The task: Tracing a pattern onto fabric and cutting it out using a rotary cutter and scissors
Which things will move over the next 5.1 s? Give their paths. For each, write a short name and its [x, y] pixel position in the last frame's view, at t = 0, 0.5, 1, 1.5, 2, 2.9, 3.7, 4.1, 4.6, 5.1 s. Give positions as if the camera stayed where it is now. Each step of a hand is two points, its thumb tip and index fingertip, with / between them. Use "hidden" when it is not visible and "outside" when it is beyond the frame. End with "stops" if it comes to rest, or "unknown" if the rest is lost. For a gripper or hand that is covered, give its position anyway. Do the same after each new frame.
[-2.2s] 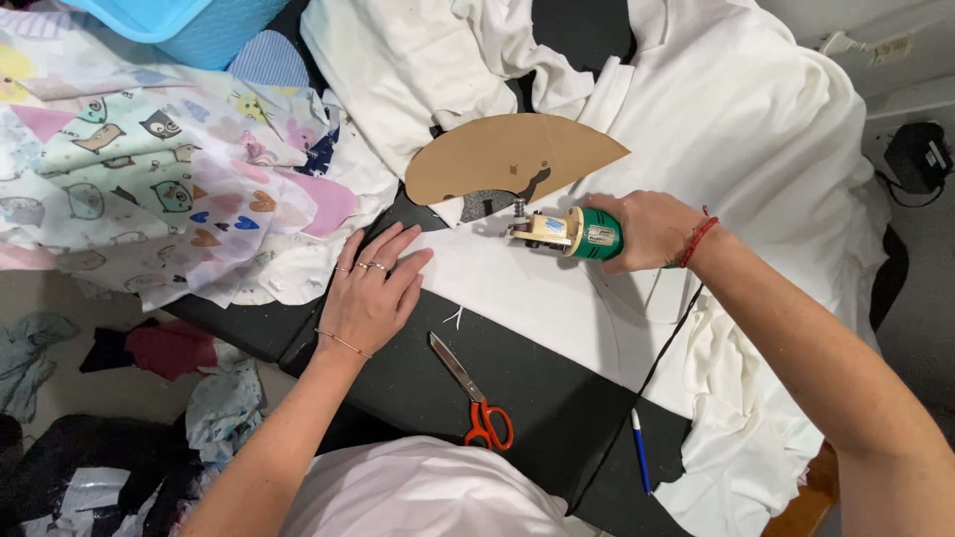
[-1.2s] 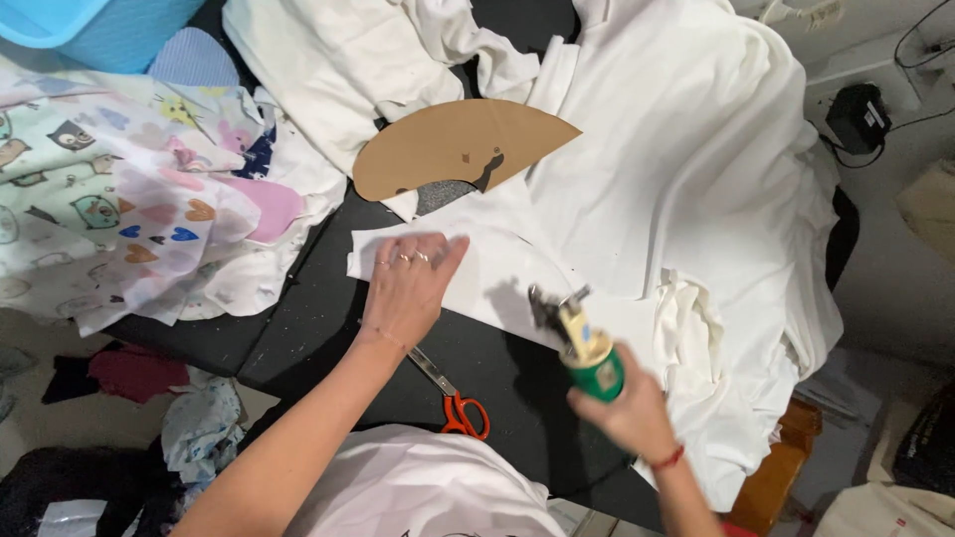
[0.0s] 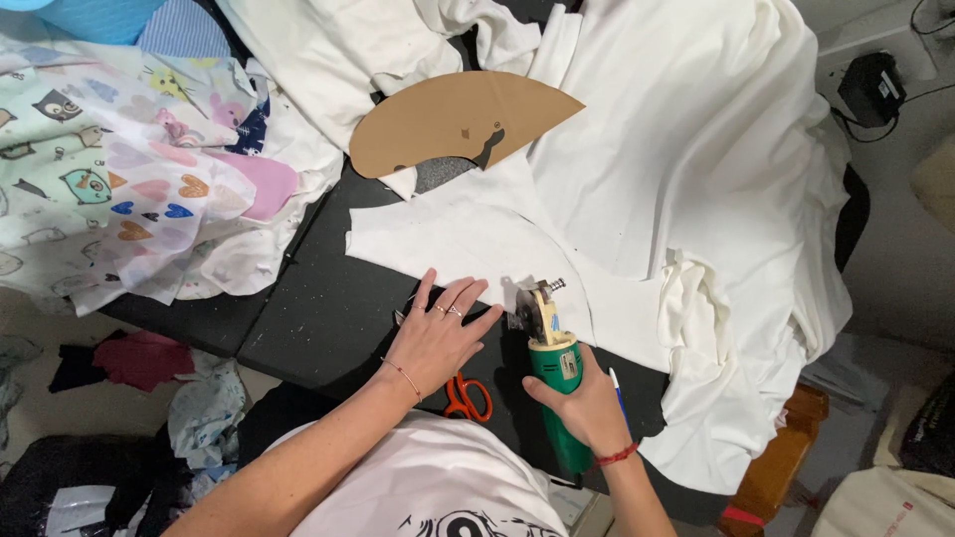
green electric rotary cutter: [555, 367] [562, 336] [548, 305] [526, 288] [493, 286] [491, 329] [621, 236] [586, 211] [544, 201] [519, 200]
curved white fabric piece: hidden hidden hidden hidden [528, 250] [528, 250] [531, 263] [516, 274] [511, 277] [504, 280]
left hand: [480, 344]/[497, 308] [482, 340]/[498, 307] [477, 335]/[493, 309] [420, 248]/[424, 245] [408, 240]/[412, 233] [384, 215]/[404, 211] [528, 327]/[532, 309] [522, 333]/[519, 328] [514, 329]/[516, 325] [507, 337]/[507, 334]
right hand: [525, 378]/[553, 348] [530, 363]/[561, 326] [530, 342]/[550, 296] [508, 328]/[532, 285] [471, 324]/[505, 292] [471, 368]/[498, 329] [609, 284]/[619, 231] [597, 249]/[580, 204] [569, 233]/[547, 194] [557, 225]/[525, 190]

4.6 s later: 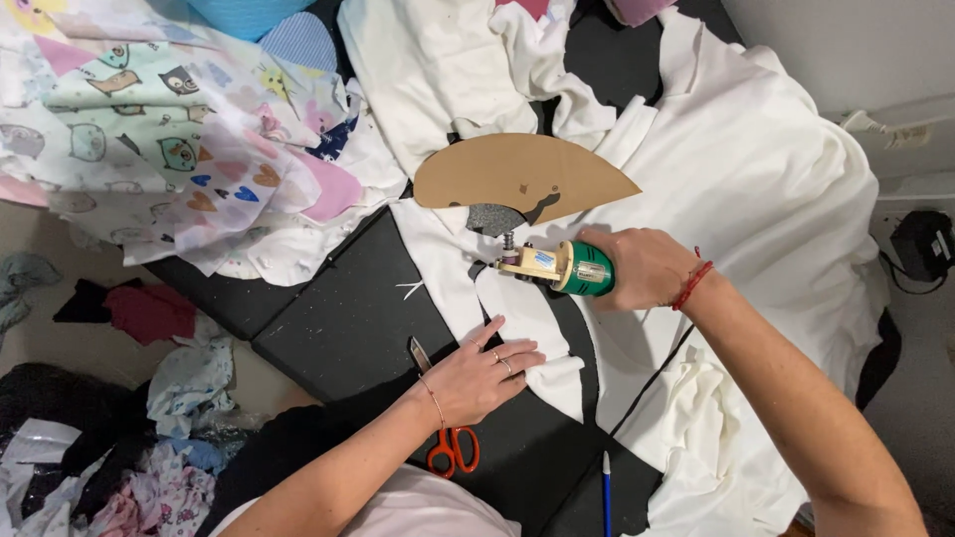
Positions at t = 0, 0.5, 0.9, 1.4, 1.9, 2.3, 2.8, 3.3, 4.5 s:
green electric rotary cutter: [582, 268] [566, 260] [596, 284] [669, 438] [651, 442] [652, 469] stops
curved white fabric piece: [530, 331] [522, 333] [529, 342] [534, 362] [489, 382] [421, 342] stops
curved white fabric piece: [376, 164] [376, 164] [376, 164] [376, 164] [376, 164] [376, 164] [355, 211] [406, 345] [447, 394]
left hand: [519, 383]/[521, 380] [510, 389]/[511, 386] [505, 393]/[507, 388] [502, 306]/[494, 267] [423, 348]/[414, 336] [361, 259]/[343, 220] [303, 196]/[280, 207] [371, 376]/[403, 316] [419, 432]/[492, 370]
right hand: [596, 303]/[583, 260] [587, 293]/[563, 251] [601, 327]/[586, 262] [634, 455]/[699, 445] [618, 461]/[692, 454] [610, 422]/[668, 418] [449, 371]/[463, 331] [457, 360]/[519, 305] [448, 431]/[456, 396]

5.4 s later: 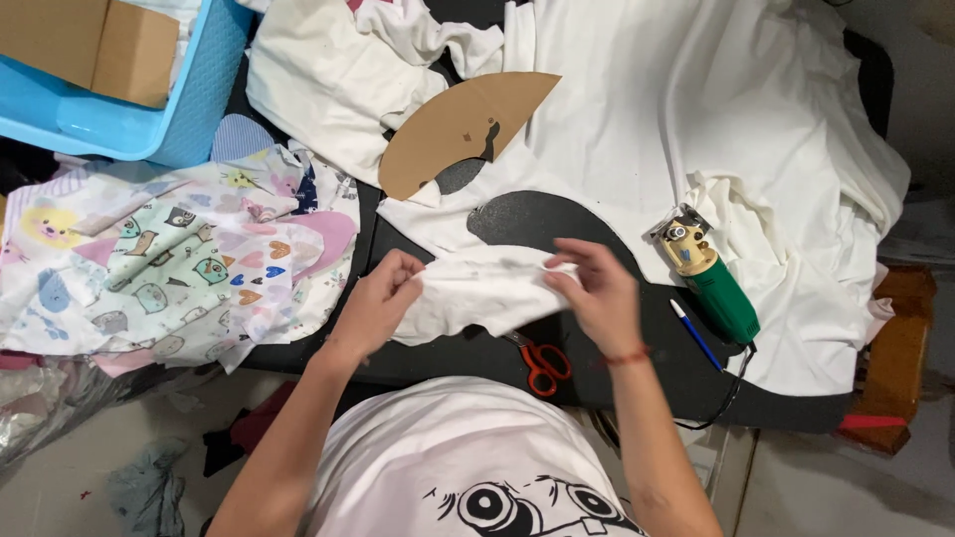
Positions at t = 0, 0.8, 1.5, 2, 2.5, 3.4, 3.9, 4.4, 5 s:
green electric rotary cutter: [710, 283] [710, 283] [710, 283] [710, 283] [710, 283] [710, 283] [710, 283] [710, 283] [686, 328]
curved white fabric piece: hidden [485, 294] [485, 284] [523, 340] [315, 380] outside stops
curved white fabric piece: [477, 291] [485, 275] [485, 278] [523, 333] [323, 377] outside stops
left hand: [417, 284]/[422, 274] [429, 281]/[433, 260] [430, 323]/[417, 264] [474, 398]/[460, 387] [189, 430]/[187, 390] outside [213, 356]/[203, 355] [397, 304]/[371, 260] [353, 284]/[327, 251]
right hand: [544, 273]/[557, 241] [559, 263]/[564, 248] [538, 280]/[547, 277] [517, 287]/[518, 242] [236, 437]/[211, 399] outside [574, 261]/[578, 251] [714, 315]/[752, 286] [661, 343]/[697, 309]

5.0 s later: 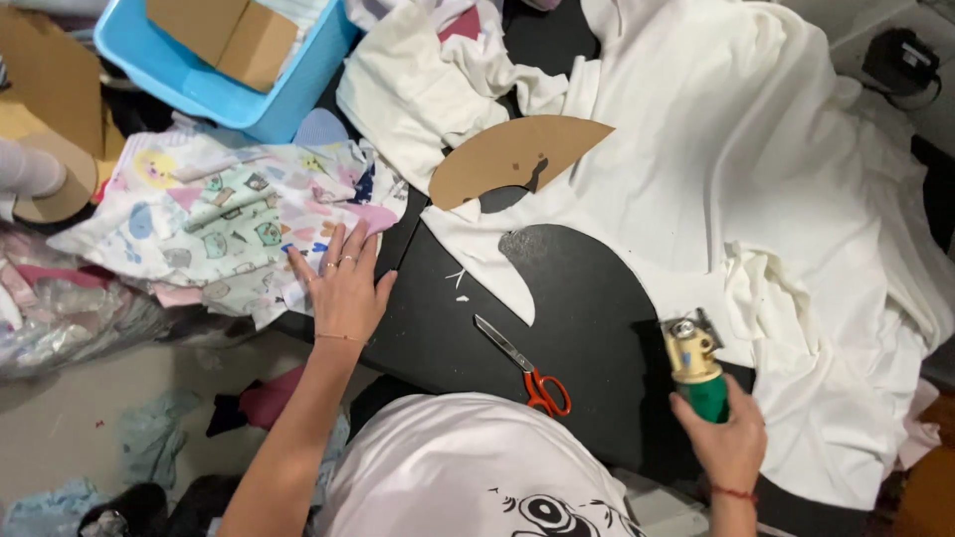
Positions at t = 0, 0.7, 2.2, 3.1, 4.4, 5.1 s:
green electric rotary cutter: [703, 391] [631, 403] [639, 326] [628, 347] [621, 402] [621, 402]
curved brown cardboard pattern: [510, 157] [510, 157] [510, 157] [510, 157] [479, 103] [408, 110]
blue and white pen: [711, 410] [711, 410] [711, 410] hidden [700, 392] [765, 335]
narrow white fabric scrap: [480, 251] [480, 251] [487, 263] outside hidden hidden
left hand: [390, 271]/[375, 236] [582, 244]/[597, 228] [495, 300]/[489, 273] outside [455, 123]/[445, 95] [609, 168]/[583, 171]
right hand: [675, 400]/[718, 374] [611, 409]/[650, 389] [614, 345]/[637, 330] [575, 377]/[611, 353] [706, 408]/[711, 405] [754, 341]/[767, 321]

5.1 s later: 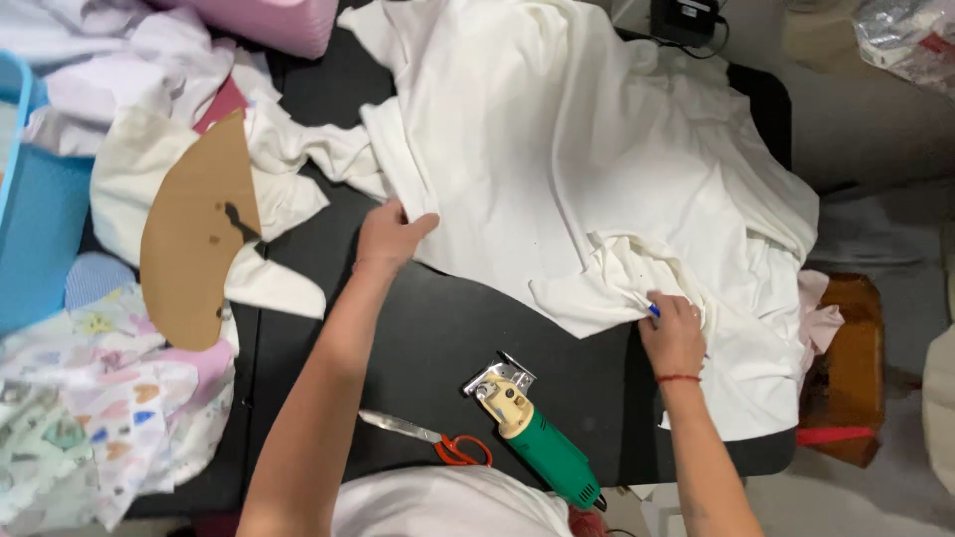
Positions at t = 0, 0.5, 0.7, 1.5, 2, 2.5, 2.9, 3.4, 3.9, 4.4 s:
curved brown cardboard pattern: [194, 231] [194, 231] [194, 231] [194, 231] [194, 231] [194, 231] [194, 231] [194, 231] [194, 231] [137, 232]
blue and white pen: [654, 310] [793, 355] outside [733, 476] [709, 254] [667, 224] [612, 290] [489, 302] [449, 324] [531, 310]
large white fabric sheet: [582, 172] [597, 181] [644, 168] [568, 286] [564, 220] [559, 224] [552, 215] [543, 218] [544, 207] [544, 207]
left hand: [441, 216]/[421, 223] [389, 184]/[417, 168] [406, 44]/[436, 12] [337, 378]/[328, 396] [315, 361]/[310, 358] [376, 356]/[372, 352] [404, 299]/[395, 298] [381, 331]/[351, 322] [265, 309]/[248, 310] [130, 318]/[103, 303]
right hand: [647, 319]/[652, 296] [780, 339]/[787, 317] outside/[940, 417] [701, 457]/[705, 443] [661, 242]/[688, 264] [621, 231]/[653, 209] [639, 267]/[587, 270] [463, 313]/[458, 287] [422, 338]/[416, 307] [513, 296]/[496, 286]

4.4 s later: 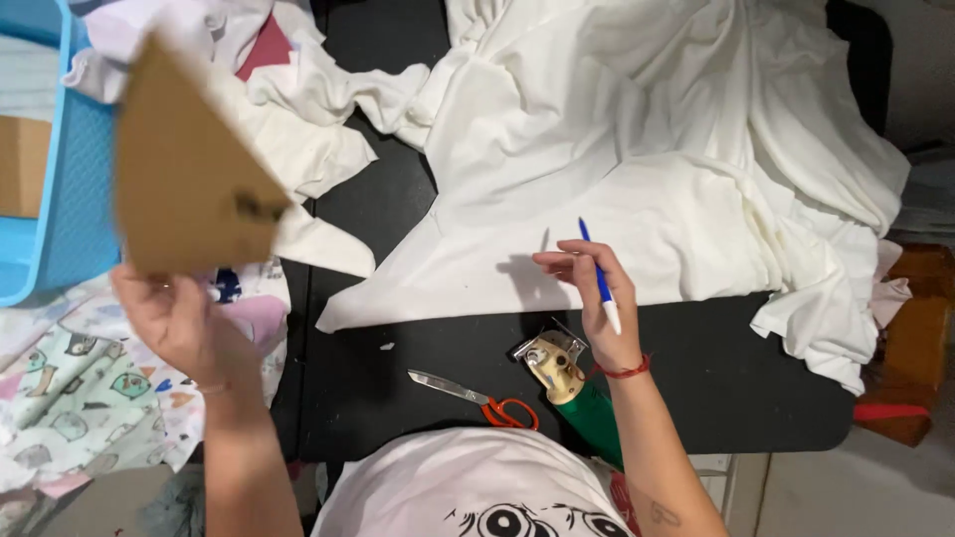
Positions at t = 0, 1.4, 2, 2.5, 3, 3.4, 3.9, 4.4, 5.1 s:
curved brown cardboard pattern: [187, 179] [496, 271] [492, 271] [493, 268] [491, 268] [480, 268] [472, 268] [471, 270] [487, 265]
blue and white pen: [598, 276] [602, 241] [599, 243] [625, 247] [596, 244] [601, 249] [594, 249] [591, 250] [628, 216]
left hand: [185, 270]/[158, 254] [415, 312]/[431, 302] [469, 331]/[483, 311] [470, 338]/[485, 311] [464, 342]/[484, 310] [468, 327]/[480, 309] [457, 328]/[469, 309] [458, 327]/[469, 310] [445, 269]/[442, 259]
right hand: [580, 260]/[559, 248] [567, 240]/[580, 232] [564, 241]/[578, 231] [602, 223]/[619, 208] [582, 227]/[578, 211] [565, 246]/[580, 231] [558, 248]/[570, 234] [557, 252]/[567, 236] [607, 221]/[608, 199]

